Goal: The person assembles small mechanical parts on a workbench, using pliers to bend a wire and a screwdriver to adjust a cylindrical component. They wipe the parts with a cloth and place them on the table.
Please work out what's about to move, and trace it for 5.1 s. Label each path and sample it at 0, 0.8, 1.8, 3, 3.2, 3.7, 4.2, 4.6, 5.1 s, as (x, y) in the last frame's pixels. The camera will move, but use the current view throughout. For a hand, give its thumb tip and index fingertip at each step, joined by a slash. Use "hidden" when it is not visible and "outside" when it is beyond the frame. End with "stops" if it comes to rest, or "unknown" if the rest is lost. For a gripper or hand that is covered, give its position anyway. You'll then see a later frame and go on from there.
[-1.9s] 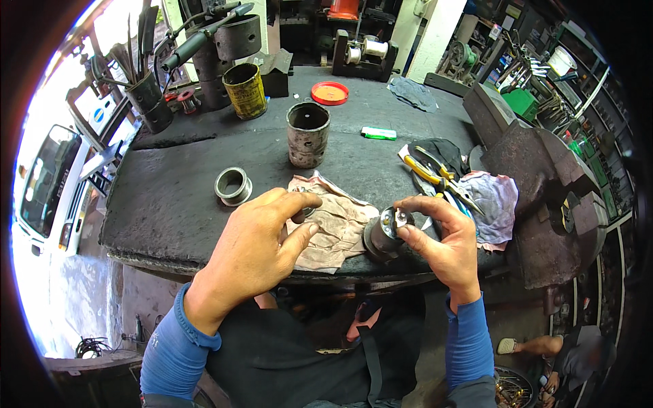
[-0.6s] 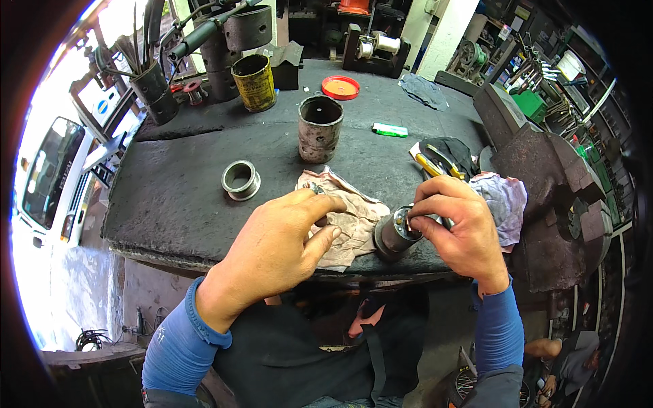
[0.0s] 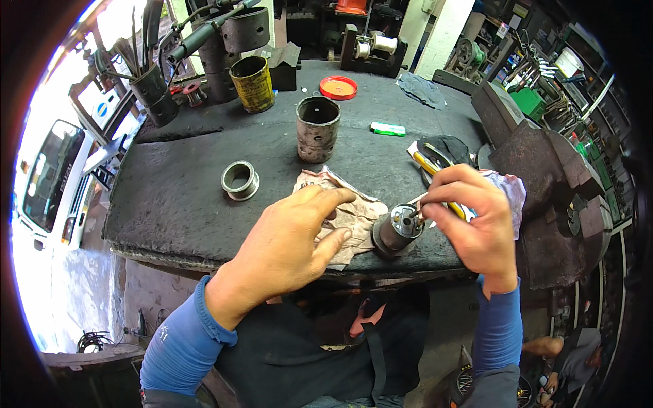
cylindrical metal solenoid body: (397, 230) (406, 253) (392, 353) (381, 343) (380, 340) (380, 339) (373, 255) (371, 232) (369, 227)
small plunger pin with contact plate: (418, 207) (465, 281) (453, 304) (436, 308) (437, 305) (433, 303) (375, 195) (390, 196) (390, 196)
left hand: (346, 236)/(352, 196) (387, 279)/(414, 234) (390, 369)/(406, 324) (382, 362)/(402, 325) (381, 359)/(401, 324) (372, 356)/(397, 319) (380, 280)/(377, 226) (378, 254)/(377, 208) (372, 252)/(371, 195)
right hand: (427, 215)/(429, 203) (477, 282)/(473, 267) (464, 308)/(461, 294) (447, 310)/(443, 296) (447, 308)/(443, 294) (443, 305)/(441, 294) (380, 192)/(380, 185) (446, 229)/(447, 215) (440, 228)/(437, 224)

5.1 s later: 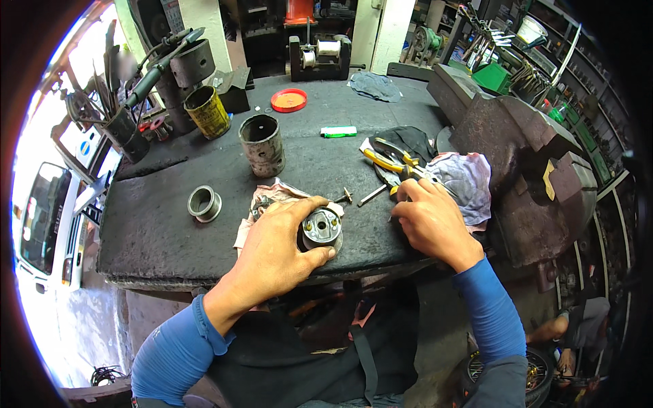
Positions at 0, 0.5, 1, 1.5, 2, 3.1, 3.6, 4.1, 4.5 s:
thin dark scraper blade: (394, 216) (394, 216) hidden hidden hidden (503, 232) (454, 216) (484, 261) (458, 269)
stained lilac-pink cloth: (462, 186) (462, 186) (462, 186) (462, 186) (462, 186) (462, 183) (441, 181) (453, 177) (467, 194)
left hand: (329, 254)/(321, 199) (375, 272)/(385, 247) (402, 197)/(396, 192) (398, 195)/(393, 187) (342, 201)/(351, 184) (462, 183)/(455, 179) (443, 183)/(437, 168) (445, 181)/(442, 166) (429, 240)/(416, 228)
right hand: (404, 220)/(400, 217) (415, 229)/(427, 218) (419, 203)/(430, 190) (420, 196)/(432, 189) (413, 220)/(423, 212) (485, 247)/(473, 249) (443, 216)/(433, 223) (473, 273)/(463, 276) (455, 275)/(450, 271)

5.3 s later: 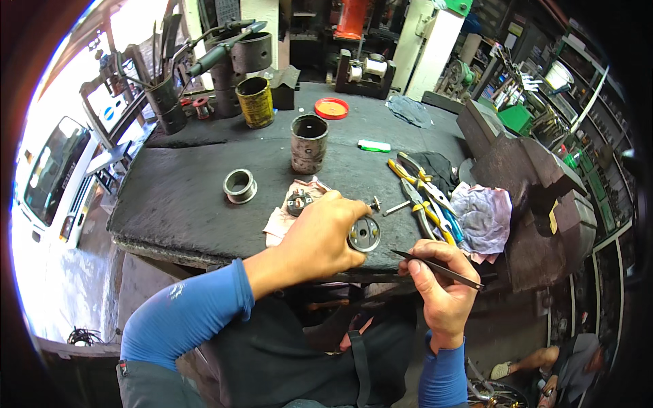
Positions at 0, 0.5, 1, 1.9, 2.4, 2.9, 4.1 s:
cylindrical metal solenoid body: (361, 234) (317, 253) (319, 263) (317, 268) (293, 227) (287, 221) (319, 266)
thin dark scraper blade: (439, 268) (382, 285) (364, 286) (361, 296) (359, 272) (350, 268) (367, 291)
left hand: (357, 255)/(367, 216) (318, 267)/(335, 233) (320, 276)/(335, 240) (318, 275)/(331, 248) (304, 244)/(309, 218) (293, 242)/(312, 207) (326, 274)/(333, 246)
right hand: (410, 265)/(416, 248) (353, 278)/(359, 265) (342, 282)/(338, 266) (334, 284)/(337, 273) (344, 271)/(349, 262) (339, 269)/(344, 262) (343, 280)/(344, 268)

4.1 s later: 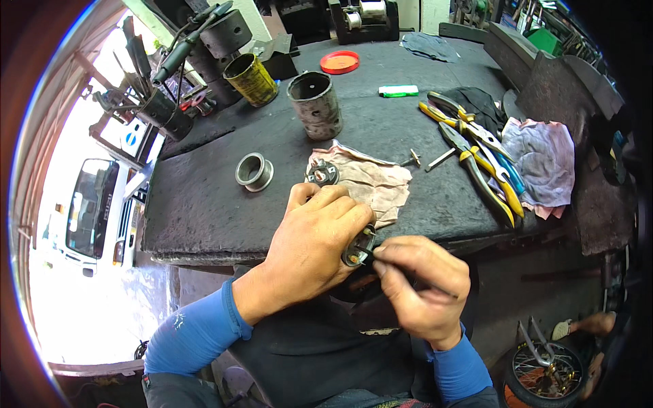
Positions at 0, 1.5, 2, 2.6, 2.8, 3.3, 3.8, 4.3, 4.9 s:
thin dark scraper blade: (413, 275) (409, 272) (418, 270) (417, 271) (423, 266) (417, 270) (426, 263) (417, 269) (414, 273)
left hand: (366, 255)/(368, 221) (348, 268)/(366, 222) (352, 269)/(368, 224) (364, 260)/(371, 214) (368, 262)/(375, 218) (373, 259)/(375, 222) (365, 268)/(368, 225) (354, 252)/(364, 217) (365, 260)/(370, 227)
right hand: (383, 264)/(381, 251) (382, 265)/(382, 251) (385, 263)/(385, 251) (384, 260)/(385, 247) (389, 264)/(391, 249) (387, 260)/(387, 250) (394, 261)/(395, 248) (385, 264)/(384, 249) (386, 265)/(384, 253)

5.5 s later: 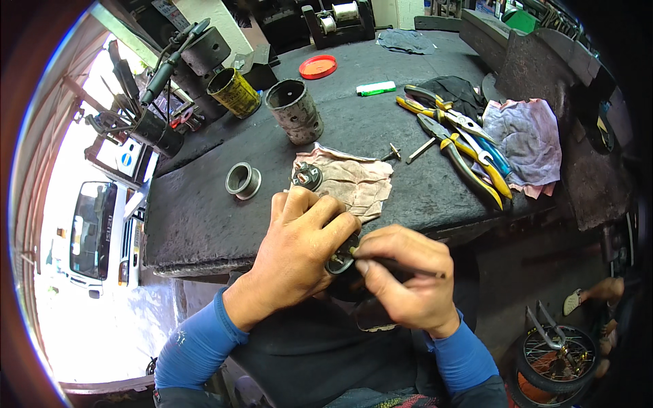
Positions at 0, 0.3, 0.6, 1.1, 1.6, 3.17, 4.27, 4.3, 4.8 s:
cylindrical metal solenoid body: (340, 255) (337, 252) (324, 241) (330, 240) (336, 243) (340, 182) (363, 183) stops
thin dark scraper blade: (400, 265) (396, 262) (417, 254) (397, 267) (395, 260) (555, 192) (570, 189) (564, 193) (537, 228)
stained lilac-pink cloth: (524, 144) (524, 144) (524, 144) (524, 144) (524, 144) (524, 144) (486, 212) (481, 211) (457, 248)
left hand: (348, 255)/(350, 225) (338, 256)/(351, 224) (328, 260)/(342, 207) (344, 251)/(343, 213) (347, 251)/(348, 215) (370, 218)/(355, 169) (461, 220)/(445, 156) (484, 237)/(474, 178) (470, 221)/(473, 187)
right hand: (363, 268)/(362, 253) (365, 257)/(363, 246) (385, 256)/(383, 245) (361, 259)/(358, 245) (363, 251)/(361, 243) (547, 186)/(546, 193) (540, 171)/(524, 171) (526, 177)/(509, 179) (536, 221)/(529, 202)

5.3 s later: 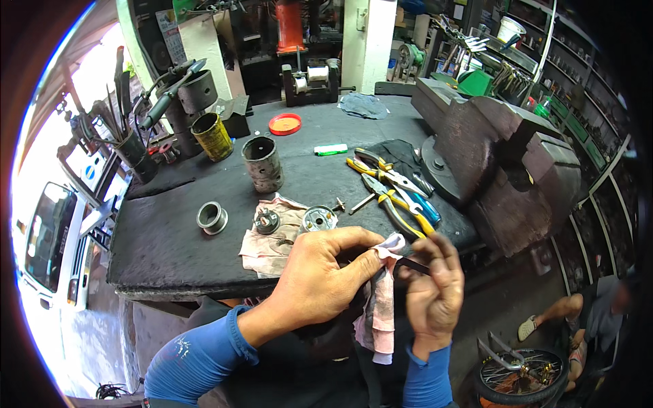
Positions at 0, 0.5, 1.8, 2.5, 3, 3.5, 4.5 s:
cylindrical metal solenoid body: (318, 222) (318, 222) (351, 248) (345, 251) (338, 244) (340, 247) (343, 253)
stained lilac-pink cloth: (380, 296) (365, 320) (369, 274) (362, 279) (356, 272) stops
left hand: (384, 255)/(385, 250) (367, 283)/(370, 272) (355, 269)/(358, 226) (356, 272)/(364, 235) (359, 258)/(357, 239) (369, 252)/(366, 240) (347, 276)/(354, 235)
right hand: (437, 266)/(433, 233) (373, 288)/(379, 272) (381, 263)/(375, 246) (378, 260)/(379, 249) (376, 256)/(379, 246) (383, 254)/(379, 236) (382, 249)/(373, 239)

